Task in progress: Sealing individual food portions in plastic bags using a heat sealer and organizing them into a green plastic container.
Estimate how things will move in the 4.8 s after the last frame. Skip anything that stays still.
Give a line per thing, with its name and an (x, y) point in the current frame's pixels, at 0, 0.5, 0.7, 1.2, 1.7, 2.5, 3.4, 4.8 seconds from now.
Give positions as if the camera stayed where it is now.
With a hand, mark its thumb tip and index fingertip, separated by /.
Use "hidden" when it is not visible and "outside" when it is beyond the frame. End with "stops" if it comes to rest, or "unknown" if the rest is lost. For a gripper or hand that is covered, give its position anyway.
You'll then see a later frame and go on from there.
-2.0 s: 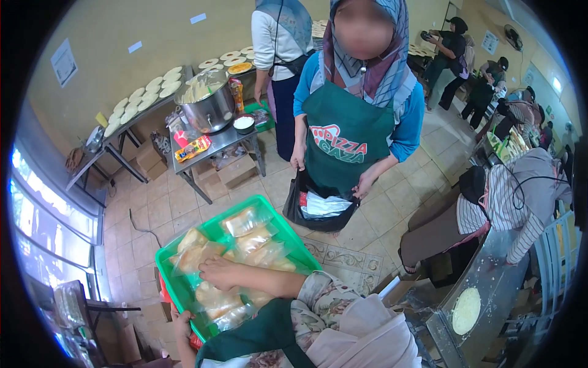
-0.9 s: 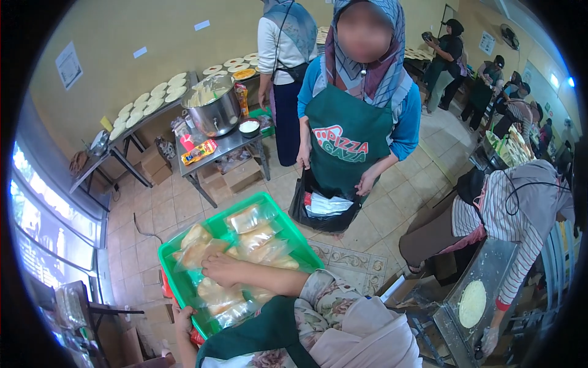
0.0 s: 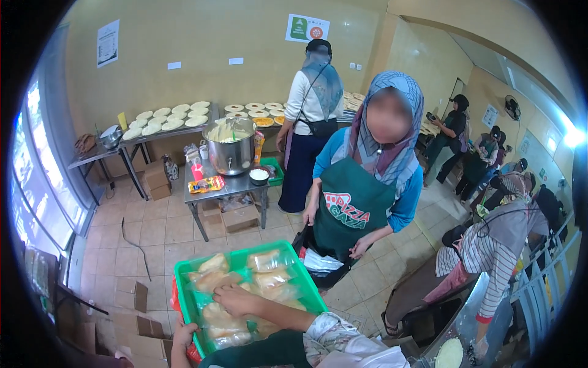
green plastic tray of bagged food: (248, 296) (242, 300) (241, 299) stops
red-orange plastic bag: (175, 299) (169, 303) (168, 302) (166, 299) (164, 300) (164, 303) (162, 305) (162, 299)
left hand: (196, 328)/(190, 311) (191, 332)/(185, 312) (189, 331)/(183, 311) (186, 329)/(182, 310) (184, 328)/(181, 314) (186, 332)/(182, 316) (184, 333)/(181, 318) (182, 329)/(177, 309)
right hand: (231, 308)/(217, 298) (224, 312)/(212, 303) (222, 310)/(211, 303) (220, 311)/(209, 304) (217, 311)/(207, 304) (206, 310)/(199, 303) (206, 314)/(203, 306) (206, 316)/(205, 306)

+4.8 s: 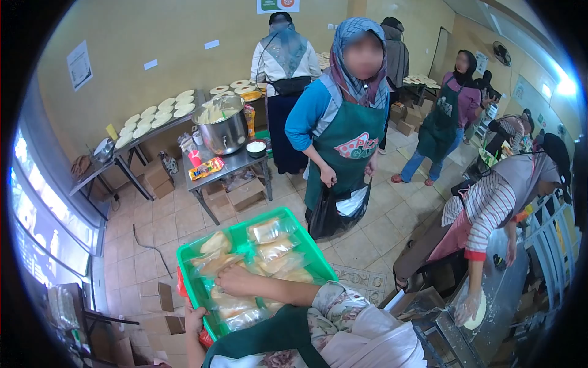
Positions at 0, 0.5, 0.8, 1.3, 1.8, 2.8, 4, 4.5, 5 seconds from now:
green plastic tray of bagged food: (254, 271) (254, 272) (255, 272) (253, 273) (253, 273) (251, 274) (250, 277) (241, 276) (250, 274)
red-orange plastic bag: (181, 285) (179, 286) (179, 287) (178, 290) (178, 291) (176, 292) (177, 303) (173, 310) (183, 309)
left hand: (205, 312)/(197, 292) (205, 314)/(197, 295) (203, 314)/(195, 296) (203, 314)/(195, 299) (203, 316)/(195, 300) (201, 316)/(193, 300) (200, 326)/(192, 311) (202, 329)/(191, 315) (211, 328)/(199, 313)
right hand: (225, 292)/(223, 282) (227, 292)/(223, 284) (227, 292)/(222, 284) (225, 295)/(221, 286) (224, 292)/(220, 285) (224, 297)/(218, 287) (367, 237)/(366, 232) (356, 247)/(360, 237) (347, 303)/(341, 304)

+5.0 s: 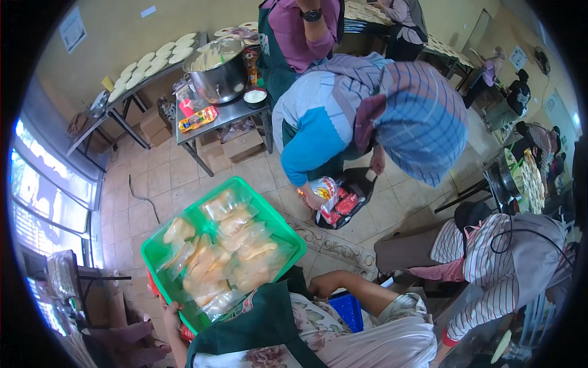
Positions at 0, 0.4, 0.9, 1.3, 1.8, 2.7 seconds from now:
green plastic tray of bagged food: (222, 250) (223, 254) (219, 262) (220, 266) (222, 272) (232, 267)
red-orange plastic bag: (153, 285) (153, 282) (155, 279) (160, 273) (163, 272) (173, 264)
left hand: (178, 306)/(169, 289) (176, 304)/(167, 284) (179, 303)/(170, 280) (183, 301)/(175, 278) (186, 299)/(178, 275) (195, 293)/(189, 269)
right hand: (319, 300)/(314, 298) (316, 312)/(306, 308) (332, 255)/(333, 246) (208, 239)/(194, 230) (181, 241)/(167, 237) (195, 245)/(187, 242)

